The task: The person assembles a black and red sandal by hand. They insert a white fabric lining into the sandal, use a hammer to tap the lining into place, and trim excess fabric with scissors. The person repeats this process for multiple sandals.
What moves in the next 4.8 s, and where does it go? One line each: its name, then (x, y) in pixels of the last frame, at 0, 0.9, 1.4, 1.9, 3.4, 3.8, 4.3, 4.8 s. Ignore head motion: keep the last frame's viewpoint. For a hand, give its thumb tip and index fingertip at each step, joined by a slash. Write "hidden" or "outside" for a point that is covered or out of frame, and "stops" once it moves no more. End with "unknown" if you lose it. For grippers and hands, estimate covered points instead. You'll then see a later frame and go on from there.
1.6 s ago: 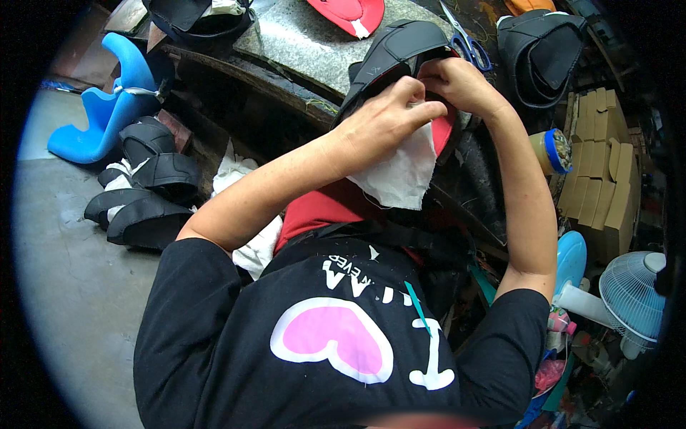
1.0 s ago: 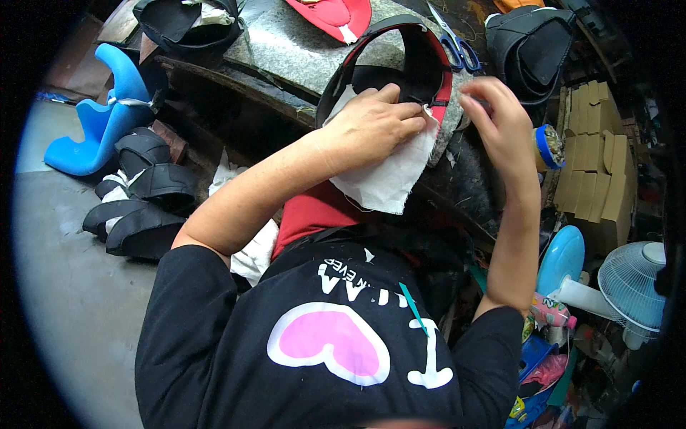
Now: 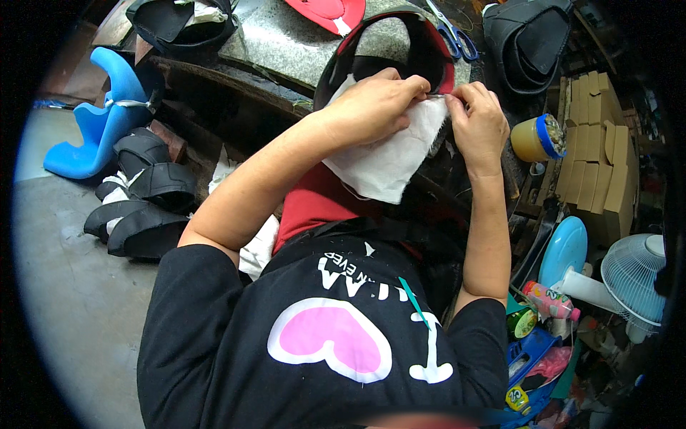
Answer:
black and red sandal upper with white lining: (386, 102) (390, 110) (389, 109) (389, 109) (387, 95) (396, 112) (399, 116) (406, 122)
blue-handled scissors: (448, 27) (448, 27) (448, 27) (448, 27) (448, 27) (444, 29) (519, 63) (463, 129)
left hand: (405, 120)/(425, 90) (422, 94)/(428, 88) (431, 95)/(430, 84) (426, 95)/(426, 88) (424, 41)/(456, 29) (369, 31)/(373, 22) (404, 65)/(411, 49) (418, 61)/(412, 48)
right hand: (448, 97)/(453, 100) (425, 134)/(427, 116) (427, 137)/(431, 120) (431, 133)/(437, 131) (503, 108)/(502, 102) (445, 48)/(460, 44) (522, 99)/(525, 89) (485, 169)/(508, 151)

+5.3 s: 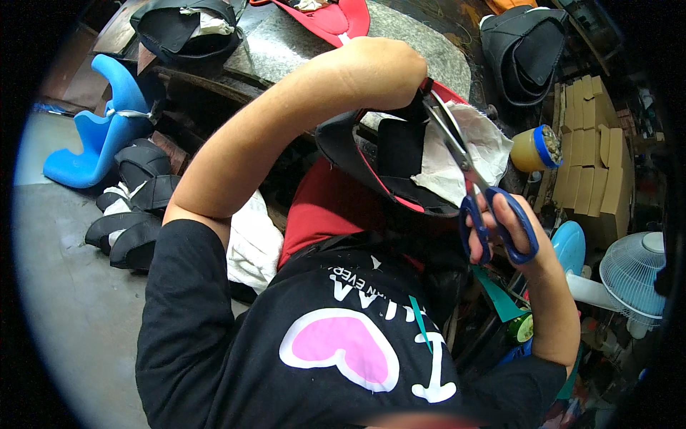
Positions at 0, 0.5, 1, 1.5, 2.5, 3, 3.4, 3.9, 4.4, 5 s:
black and red sandal upper with white lining: (413, 148) (412, 154) (406, 157) (418, 162) (417, 161) (418, 163) (414, 140) (411, 106) (397, 111) (392, 111)
blue-handled scissors: (471, 175) (460, 185) (448, 202) (444, 205) (444, 199) (442, 198) (494, 174) (463, 71) stops
left hand: (409, 86)/(394, 80) (392, 89)/(386, 89) (372, 98)/(364, 88) (386, 128)/(378, 116) (386, 129)/(379, 119) (390, 134)/(385, 119) (371, 106)/(372, 96) (433, 48)/(441, 39) (369, 121)/(390, 108) (407, 109)/(411, 102)
right hand: (494, 192)/(470, 219) (463, 190)/(460, 217) (440, 230)/(463, 226) (451, 222)/(442, 242) (465, 212)/(447, 244) (461, 210)/(446, 242) (497, 210)/(491, 222) (462, 78)/(479, 83) (423, 115)/(435, 84) (437, 112)/(441, 113)

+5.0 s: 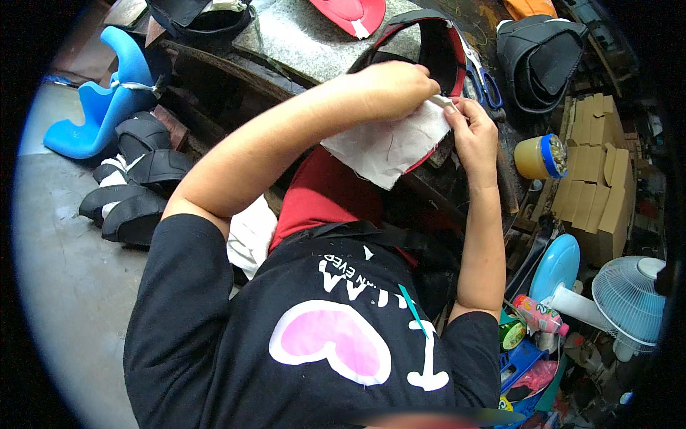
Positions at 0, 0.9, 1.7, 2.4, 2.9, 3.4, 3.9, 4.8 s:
left hand: (415, 102)/(419, 95) (414, 134)/(435, 124) (418, 133)/(438, 123) (418, 125)/(432, 116) (419, 123)/(437, 110) (415, 121)/(433, 105) (422, 135)/(443, 125) (421, 135)/(438, 129)
right hand: (445, 108)/(449, 109) (452, 98)/(445, 81) (453, 93)/(455, 91) (444, 105)/(455, 96) (461, 110)/(466, 99) (446, 111)/(451, 107) (455, 123)/(459, 112) (467, 119)/(471, 109)

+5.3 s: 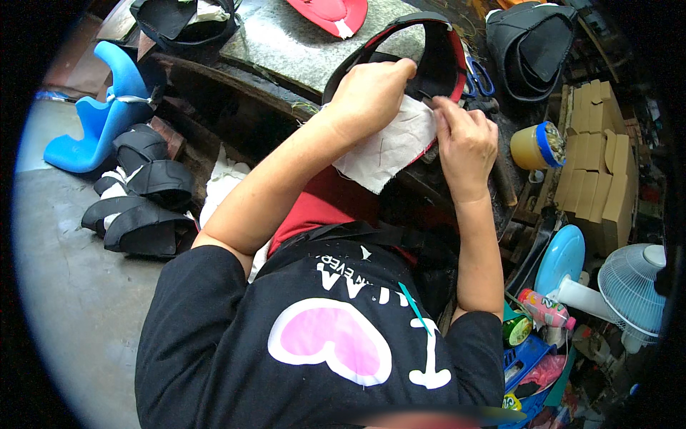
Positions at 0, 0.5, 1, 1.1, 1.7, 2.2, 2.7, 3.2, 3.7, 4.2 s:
left hand: (404, 86)/(409, 77) (416, 94)/(417, 80) (420, 109)/(423, 102) (419, 108)/(423, 102) (422, 121)/(427, 117) (418, 116)/(438, 112) (415, 120)/(438, 120) (421, 120)/(436, 114) (422, 120)/(435, 115) (426, 122)/(434, 117)
right hand: (435, 114)/(438, 101) (434, 93)/(436, 95) (442, 122)/(447, 96) (446, 117)/(447, 96) (454, 126)/(459, 120) (449, 124)/(455, 124) (453, 125)/(461, 125) (449, 130)/(460, 128) (444, 134)/(450, 129) (447, 134)/(450, 126)

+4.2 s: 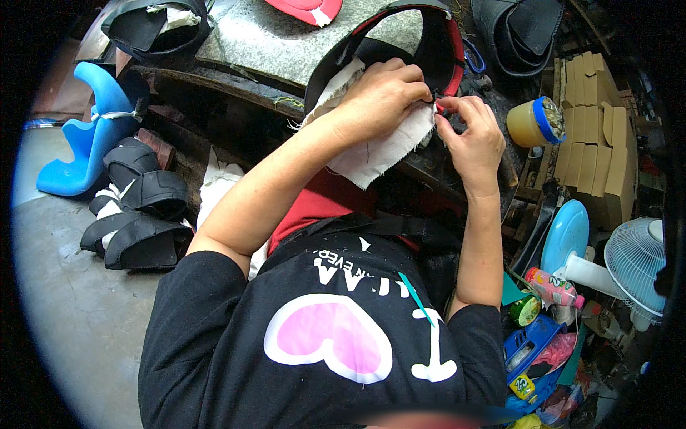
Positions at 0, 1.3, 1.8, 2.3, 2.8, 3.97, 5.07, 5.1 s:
black and red sandal upper with white lining: (384, 92) (386, 92) (406, 82) stops
glue jar with blue rim: (535, 122) (535, 122) (535, 122) (536, 127) (528, 127) (517, 127) (544, 137) (544, 136)
left hand: (416, 105)/(425, 99) (394, 112)/(406, 100) (346, 65)/(347, 17) (545, 137)/(568, 105) (532, 139)/(539, 105) (544, 121)/(547, 110) (541, 150)/(558, 132) (544, 149)/(561, 128)
right hand: (440, 116)/(442, 107) (440, 107)/(442, 88) (446, 52)/(453, 29) (533, 138)/(574, 127) (503, 135)/(546, 119) (506, 133)/(539, 115) (547, 176)/(543, 157) (549, 178)/(544, 158)

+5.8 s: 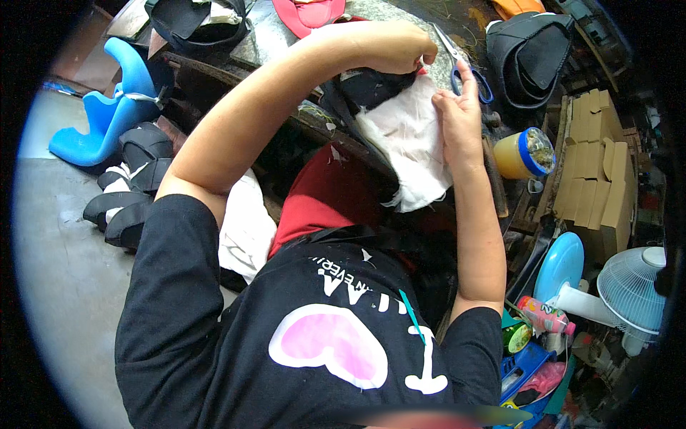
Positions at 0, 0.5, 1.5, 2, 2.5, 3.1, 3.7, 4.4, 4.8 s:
black and red sandal upper with white lining: (388, 109) (385, 114) (378, 119) (378, 117) (377, 115) (380, 116) (386, 117) (407, 117) (407, 117)
left hand: (407, 64)/(422, 61) (415, 78)/(411, 69) (397, 77)/(399, 72) (399, 69)/(406, 66) (399, 72)/(405, 66) (397, 69)/(405, 68) (404, 64)/(405, 65) (469, 81)/(481, 69) (522, 158)/(544, 136)
right hand: (432, 95)/(453, 62) (430, 109)/(445, 75) (398, 112)/(410, 94) (389, 118)/(400, 94) (390, 110)/(412, 88) (388, 118)/(399, 93) (561, 162)/(577, 146) (521, 158)/(576, 145) (548, 186)/(561, 168)

